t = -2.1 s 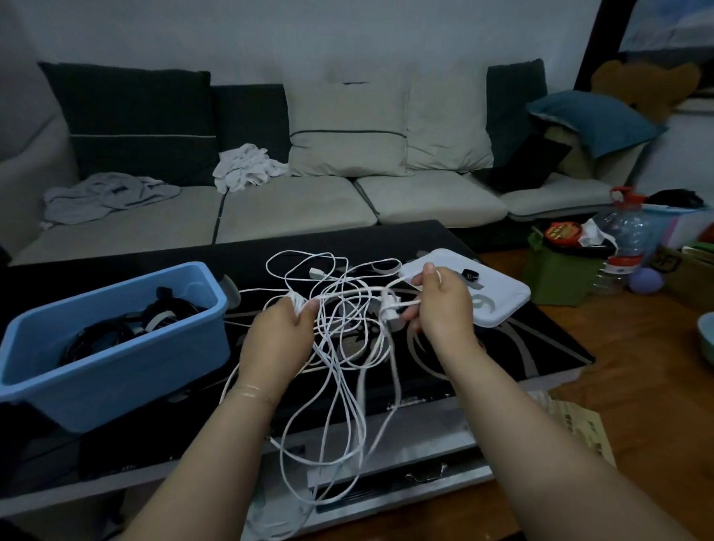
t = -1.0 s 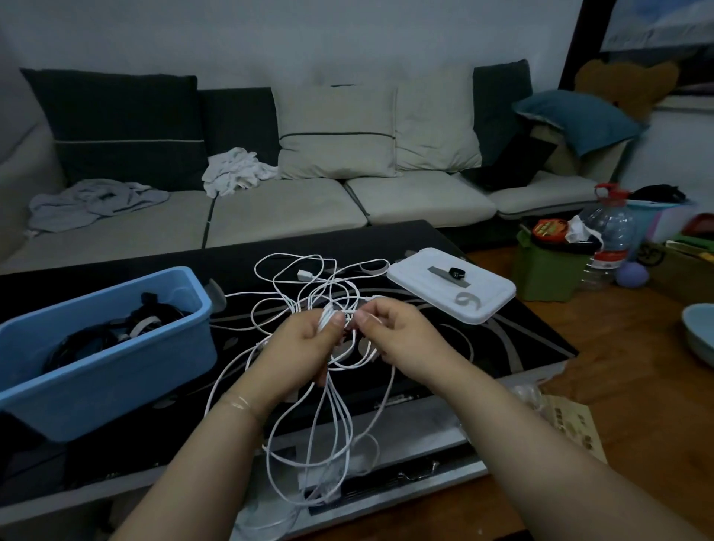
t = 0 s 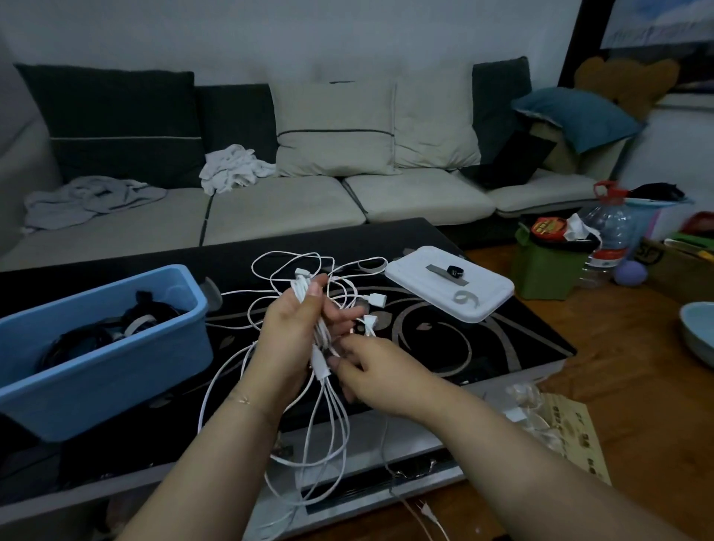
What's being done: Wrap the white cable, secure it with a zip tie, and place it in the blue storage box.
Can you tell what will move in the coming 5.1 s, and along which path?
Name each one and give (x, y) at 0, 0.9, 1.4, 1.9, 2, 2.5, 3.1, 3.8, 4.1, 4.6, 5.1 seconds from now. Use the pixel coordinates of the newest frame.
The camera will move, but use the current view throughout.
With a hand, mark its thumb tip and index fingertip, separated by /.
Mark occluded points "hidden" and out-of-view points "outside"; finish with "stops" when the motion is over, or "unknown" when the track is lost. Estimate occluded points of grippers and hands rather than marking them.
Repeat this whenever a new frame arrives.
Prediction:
white cable with plug: (316, 329) (345, 336) (351, 331) (323, 337) (319, 331) (323, 306) (347, 332) (341, 321) (328, 317) (318, 327) (323, 314)
left hand: (318, 282)/(338, 296) (375, 348)/(351, 360) (349, 290)/(365, 337) (322, 288)/(346, 291) (320, 286)/(339, 292) (337, 300)/(340, 296) (363, 338)/(370, 337) (360, 319)/(374, 311) (347, 319)/(365, 295) (326, 302)/(327, 283) (339, 306)/(336, 323)
right hand: (326, 356)/(333, 367) (350, 347)/(367, 344) (356, 304)/(354, 319) (334, 344)/(328, 345) (332, 356)/(333, 356) (328, 365)/(334, 369) (374, 307)/(376, 316) (355, 301)/(352, 316) (346, 325)/(331, 316) (334, 368)/(321, 358) (330, 355)/(339, 370)

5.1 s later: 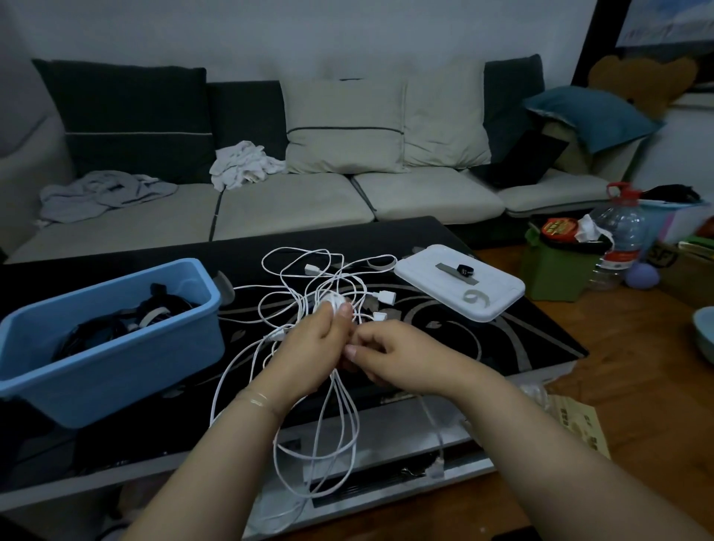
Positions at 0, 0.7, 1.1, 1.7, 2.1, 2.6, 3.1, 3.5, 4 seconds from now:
white cable with plug: (336, 309) (355, 331) (338, 321) (324, 314) (333, 311) (355, 339) (348, 358) (356, 348) (347, 331)
left hand: (352, 302)/(348, 319) (377, 335)/(373, 348) (338, 289)/(373, 291) (336, 298)/(343, 281) (352, 295)/(356, 323) (345, 289)/(359, 366) (358, 296)/(365, 357) (341, 295)/(350, 308) (351, 303)/(359, 296)
right hand: (342, 350)/(351, 365) (361, 319)/(381, 318) (364, 313)/(369, 331) (332, 365)/(347, 375) (334, 363)/(354, 368) (330, 359)/(362, 327) (339, 320)/(366, 336) (351, 299)/(370, 328) (360, 275)/(359, 316)

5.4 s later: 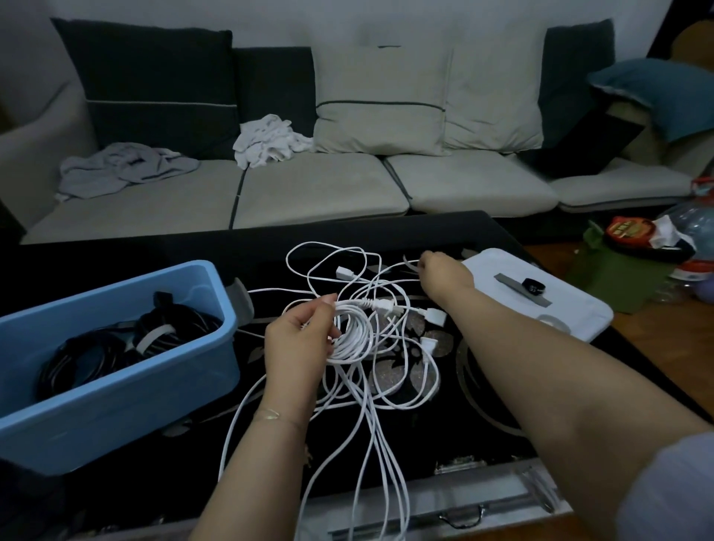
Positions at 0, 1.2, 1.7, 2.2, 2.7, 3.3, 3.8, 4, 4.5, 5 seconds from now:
white cable with plug: (350, 330) (404, 384) (401, 406) (425, 432) (430, 437) (443, 423) (446, 438) (444, 437) (438, 422) (440, 440)
grey cable tie: (415, 264) (399, 401) (409, 409) (422, 410) (433, 383) (437, 361) (446, 351) (452, 346) (429, 362) (427, 362)
left hand: (329, 300)/(340, 297) (386, 326)/(392, 387) (394, 341)/(403, 377) (432, 366)/(436, 403) (441, 380)/(451, 400) (473, 427)/(462, 425) (460, 406)/(465, 392) (458, 399)/(455, 387) (442, 399)/(435, 398) (437, 390)/(442, 387)
right hand: (426, 269)/(425, 268) (389, 373)/(393, 405) (398, 375)/(420, 409) (423, 411)/(423, 409) (435, 368)/(407, 394) (429, 376)/(430, 362) (439, 350)/(443, 357) (442, 347)/(447, 358) (429, 367)/(439, 367) (419, 375)/(431, 372)

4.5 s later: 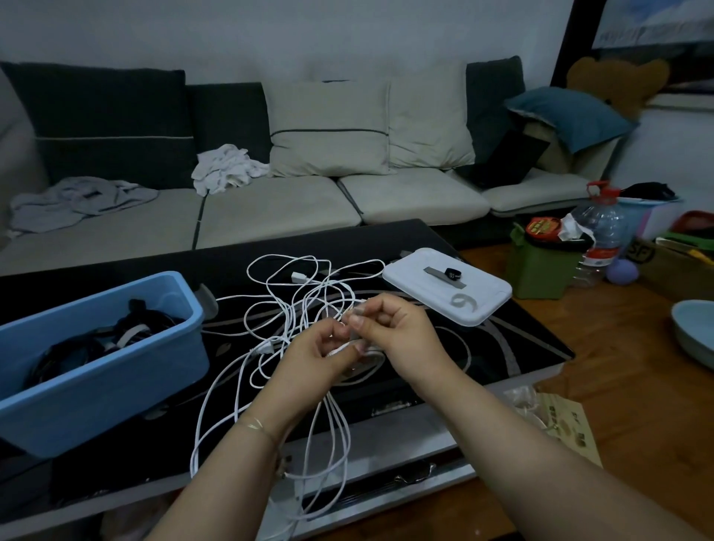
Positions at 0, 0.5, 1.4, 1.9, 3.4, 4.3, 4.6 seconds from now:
white cable with plug: (357, 359) (356, 369) (354, 360) (356, 364) (366, 371) (338, 373) (319, 367)
grey cable tie: (350, 320) (346, 318) (333, 309) (335, 307) (365, 329) (333, 337) (317, 338)
left hand: (361, 346)/(356, 345) (355, 337)/(357, 334) (348, 315)/(359, 316) (340, 309)/(362, 311) (365, 337)/(368, 340) (328, 353)/(323, 347) (315, 348)/(306, 342)
right hand: (348, 322)/(352, 317) (340, 326)/(344, 320) (342, 323)/(346, 326) (344, 321)/(344, 325) (365, 308)/(365, 306) (330, 331)/(340, 320) (316, 337)/(326, 337)

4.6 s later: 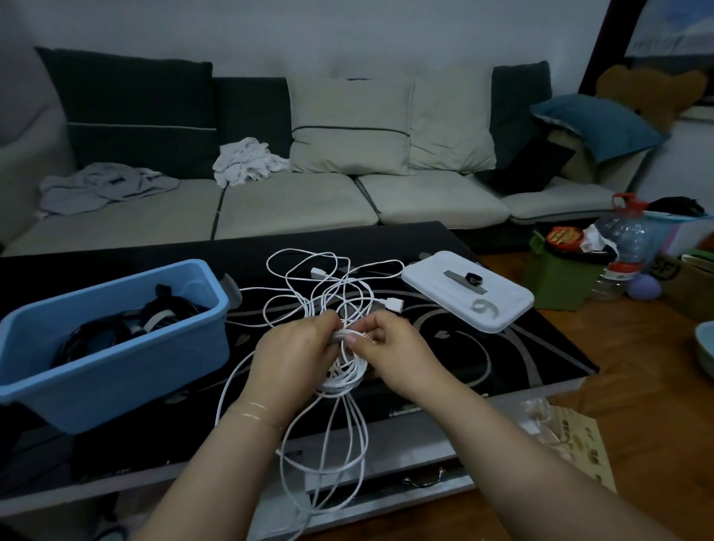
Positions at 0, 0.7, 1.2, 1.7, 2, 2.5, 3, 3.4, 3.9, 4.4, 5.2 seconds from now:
white cable with plug: (344, 364) (242, 319) (93, 308) (76, 335) (60, 351) stops
grey cable tie: (340, 335) (237, 295) (90, 294) (75, 317) (66, 331) (51, 354) stops
long white cable with plug: (340, 424) (340, 424) (340, 424) (340, 424) (340, 424) (324, 369) (327, 367) (331, 379) (333, 401) (347, 409) (358, 402)
left hand: (338, 344)/(330, 337) (227, 302)/(230, 290) (79, 311)/(84, 286) (44, 349)/(62, 332) (102, 305)/(113, 288) (252, 325)/(258, 318) (267, 366)/(243, 348) (252, 377)/(239, 388) (316, 349)/(306, 359) (326, 349)/(312, 342) (323, 321)/(336, 351)
right hand: (341, 333)/(350, 334) (266, 302)/(270, 294) (116, 274)/(126, 271) (93, 316)/(94, 304) (167, 300)/(148, 291) (303, 341)/(317, 331) (337, 307)/(335, 312) (381, 327)/(374, 324) (314, 360)/(309, 376) (330, 371)/(331, 400) (357, 331)/(352, 337)

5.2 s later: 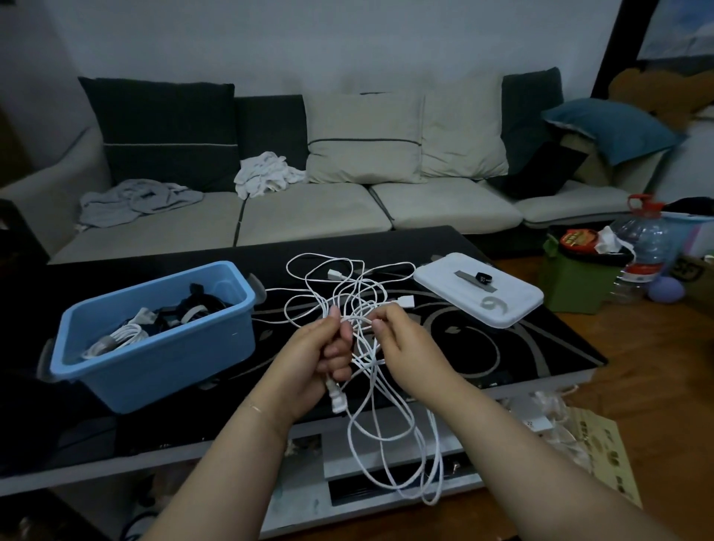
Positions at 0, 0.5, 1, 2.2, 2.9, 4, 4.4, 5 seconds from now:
long white cable with plug: (374, 390) (363, 400) (357, 397) (373, 405) (355, 397) (379, 390) (378, 378) (385, 378)
left hand: (340, 307)/(353, 334) (314, 296)/(344, 303) (351, 326)/(364, 316) (362, 361)/(375, 382) (317, 302)/(346, 309) (378, 354)/(357, 377) (345, 338)/(333, 372) (339, 313)/(337, 350)
right hand: (371, 318)/(367, 324) (341, 370)/(340, 358) (341, 397)/(332, 382) (375, 342)/(362, 334) (354, 379)/(350, 356) (376, 369)/(370, 357) (384, 357)/(399, 363) (398, 343)/(390, 333)

